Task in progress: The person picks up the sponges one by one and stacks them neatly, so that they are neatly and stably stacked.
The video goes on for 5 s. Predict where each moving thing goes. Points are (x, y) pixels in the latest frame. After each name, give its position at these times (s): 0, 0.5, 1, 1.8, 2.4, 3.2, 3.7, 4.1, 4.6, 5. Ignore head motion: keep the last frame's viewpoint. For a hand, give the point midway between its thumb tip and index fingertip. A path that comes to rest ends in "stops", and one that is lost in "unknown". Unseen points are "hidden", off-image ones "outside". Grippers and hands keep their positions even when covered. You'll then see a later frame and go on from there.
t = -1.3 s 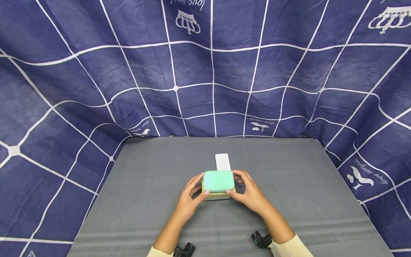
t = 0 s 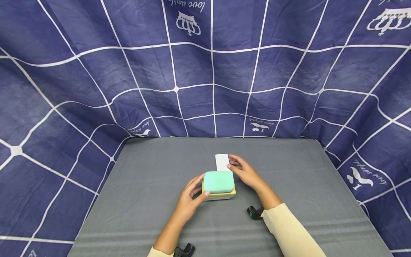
thin white rectangular sponge: (223, 163) (222, 163) (230, 158) (229, 163) (231, 160) (235, 159) (231, 162) (225, 168) (221, 176) (220, 177)
right hand: (227, 162) (225, 162) (228, 162) (235, 163) (238, 161) (240, 161) (239, 162) (234, 167) (229, 171) (227, 172)

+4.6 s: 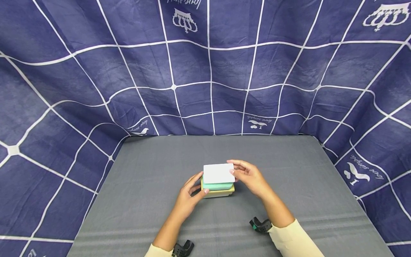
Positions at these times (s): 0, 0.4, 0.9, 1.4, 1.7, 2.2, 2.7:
right hand: (227, 169) (225, 170) (224, 175) (223, 177) (225, 175) stops

